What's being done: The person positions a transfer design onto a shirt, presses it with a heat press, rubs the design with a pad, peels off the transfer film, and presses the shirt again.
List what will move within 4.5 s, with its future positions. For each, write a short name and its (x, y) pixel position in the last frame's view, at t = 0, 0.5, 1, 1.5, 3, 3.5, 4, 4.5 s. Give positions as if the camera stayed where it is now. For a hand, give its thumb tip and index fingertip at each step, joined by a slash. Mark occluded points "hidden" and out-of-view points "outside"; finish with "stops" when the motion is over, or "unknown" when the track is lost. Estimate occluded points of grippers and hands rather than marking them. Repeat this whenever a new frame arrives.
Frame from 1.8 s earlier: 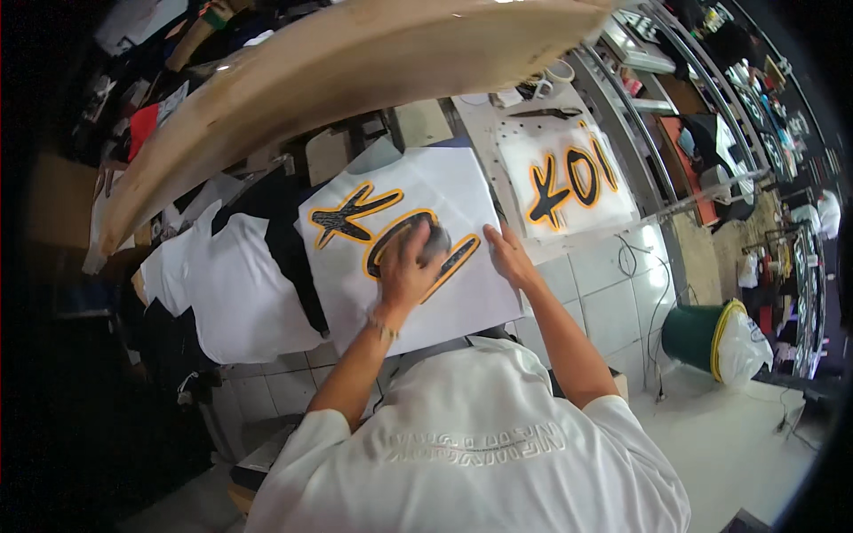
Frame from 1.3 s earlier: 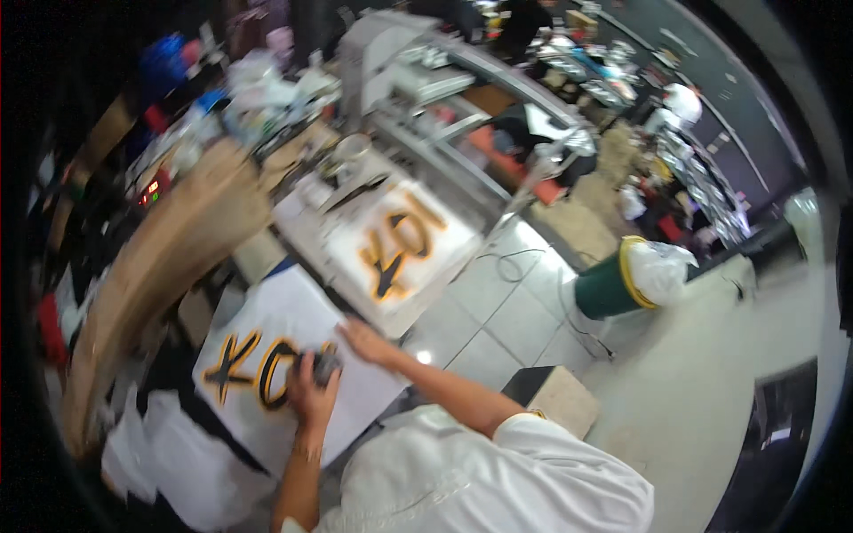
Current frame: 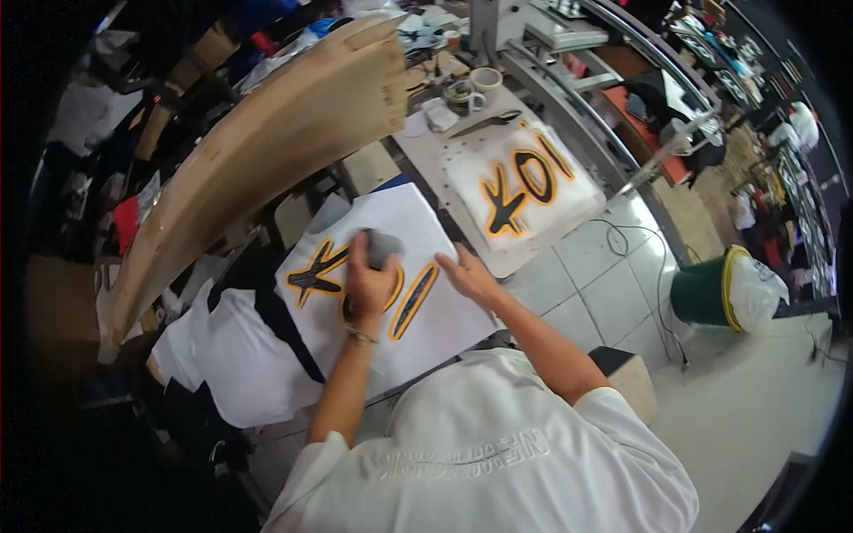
dark gray rubbing pad: (381, 249) (409, 261) (357, 240) (293, 243) (353, 259) (361, 304) (325, 291) (342, 260)
left hand: (392, 259)/(357, 236) (411, 265)/(382, 237) (367, 241)/(330, 222) (323, 236)/(287, 224) (362, 257)/(329, 240) (370, 302)/(342, 286) (349, 290)/(312, 274) (360, 262)/(329, 244)

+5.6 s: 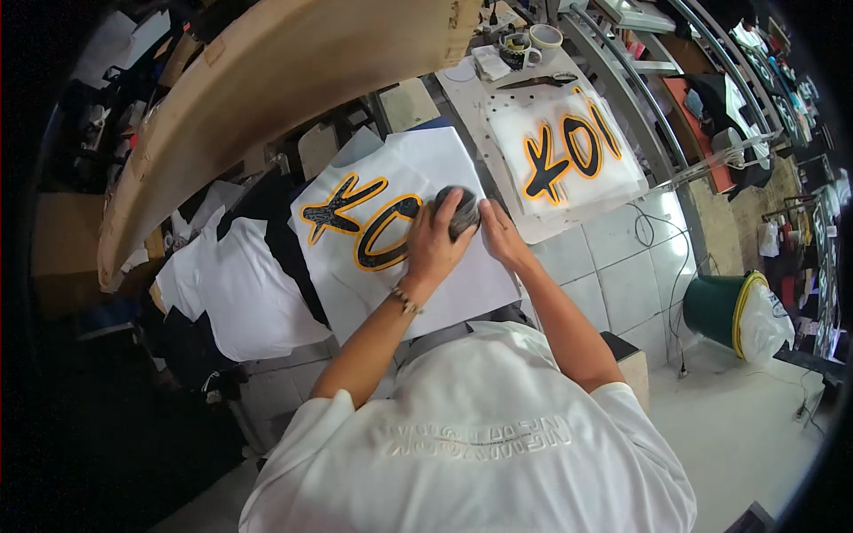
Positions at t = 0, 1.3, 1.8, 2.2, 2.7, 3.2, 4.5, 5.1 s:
dark gray rubbing pad: (458, 211) (487, 166) (538, 98) stops
left hand: (470, 226)/(455, 198) (441, 208)/(410, 185) (424, 261)/(384, 235) (404, 198)/(360, 174) (353, 196)/(314, 182) (405, 314)/(406, 288) (402, 285)/(395, 283) (397, 268)/(390, 270)
right hand: (485, 199)/(481, 206) (485, 183)/(501, 157) (537, 106)/(540, 86) (456, 189)/(450, 158) (421, 235)/(424, 189) (460, 228)/(460, 197) (463, 273)/(475, 240) (460, 275)/(475, 240)

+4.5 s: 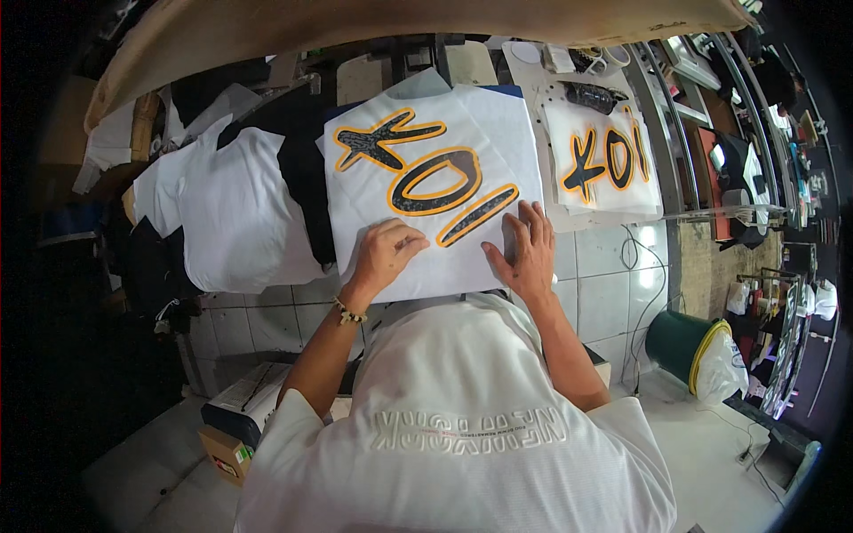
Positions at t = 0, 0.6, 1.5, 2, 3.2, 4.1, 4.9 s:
translucent transfer film: (425, 173) (424, 169) (427, 162) (430, 163) (451, 158) (419, 159) (378, 159)
left hand: (425, 239)/(418, 236) (423, 221)/(415, 221) (414, 162)/(407, 161) (410, 178)/(404, 175) (474, 184)/(469, 186) (387, 178)/(384, 184) (314, 190)/(314, 194)
right hand: (489, 242)/(510, 212) (485, 243)/(510, 213) (486, 245)/(516, 209) (486, 245)/(510, 214) (519, 205)/(525, 188) (492, 177)/(493, 150) (464, 150)/(462, 120)

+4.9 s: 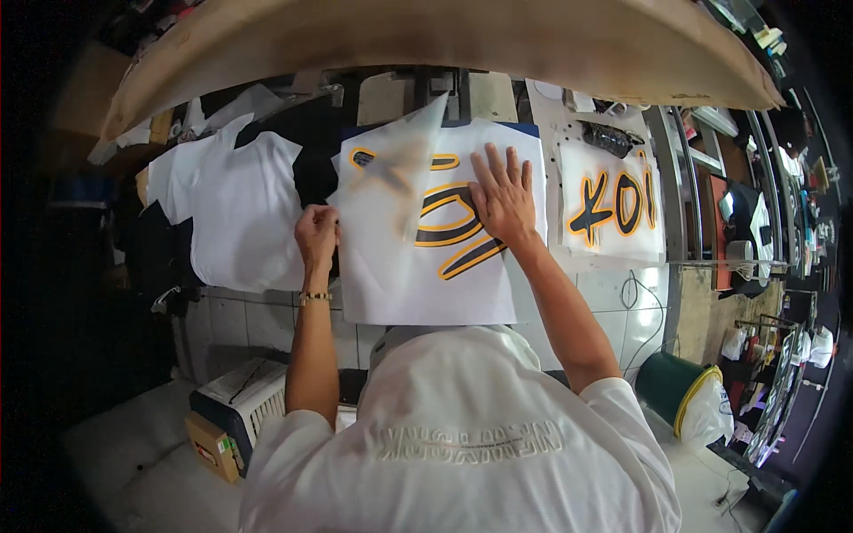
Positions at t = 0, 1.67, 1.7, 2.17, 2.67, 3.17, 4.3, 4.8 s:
translucent transfer film: (388, 187) (201, 71) (171, 100) (175, 111) stops
heat press upper platen with handle: (446, 37) (446, 37) (446, 37) (446, 37) (446, 37) (446, 37) hidden (425, 159)
left hand: (323, 202)/(323, 206) (174, 111)/(174, 110) (169, 117)/(167, 120) (352, 138)/(360, 139) (341, 144)/(338, 139) (332, 164)/(330, 160) unknown
right hand: (474, 181)/(477, 150) (521, 211)/(521, 198) (515, 209)/(514, 197) (494, 184)/(497, 156) (481, 181)/(483, 151) (496, 186)/(498, 154) (543, 280)/(546, 266) (594, 252)/(595, 243)

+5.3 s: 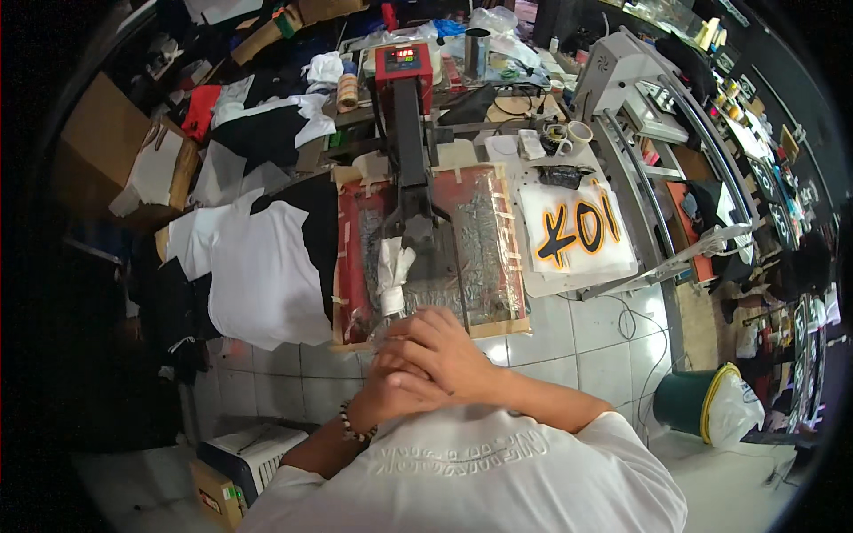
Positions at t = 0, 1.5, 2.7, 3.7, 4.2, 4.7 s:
heat press upper platen with handle: (426, 253) (429, 255) (429, 253) (430, 257) (410, 205) (373, 108)
left hand: (443, 385)/(442, 360) (423, 219)/(403, 213) (425, 217)/(401, 213) (420, 213)/(396, 201) (104, 384)/(83, 316) (378, 293)/(359, 269)
right hand: (394, 384)/(390, 347) (398, 384)/(427, 363) (399, 380)/(426, 359) (391, 401)/(429, 369) unknown

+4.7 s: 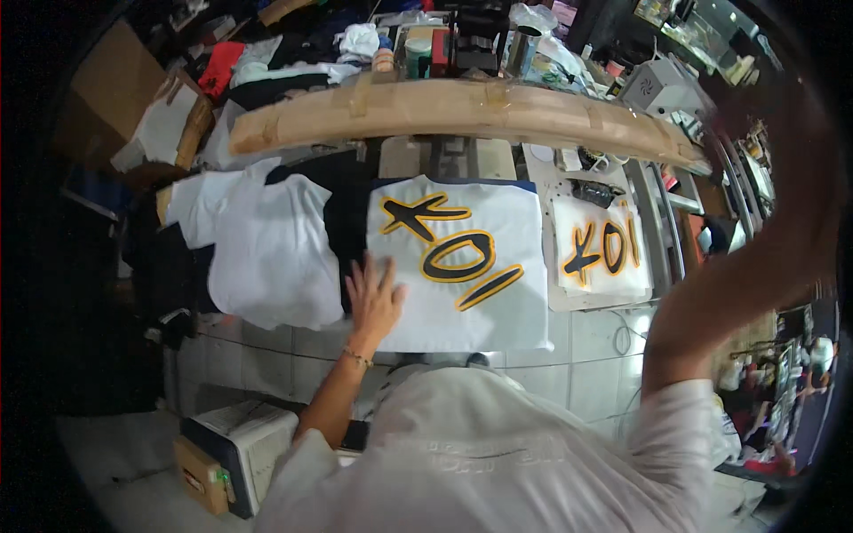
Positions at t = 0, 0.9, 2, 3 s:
white shirt with KOI print: (458, 263) (455, 267) (543, 428) (448, 278)
left hand: (402, 286)/(385, 257) (375, 192)/(367, 189) (216, 354)/(222, 309) (377, 361)/(381, 353)
right hand: (785, 195)/(722, 85) (528, 201)/(539, 190) (714, 270)/(712, 257) (527, 356)/(524, 350)

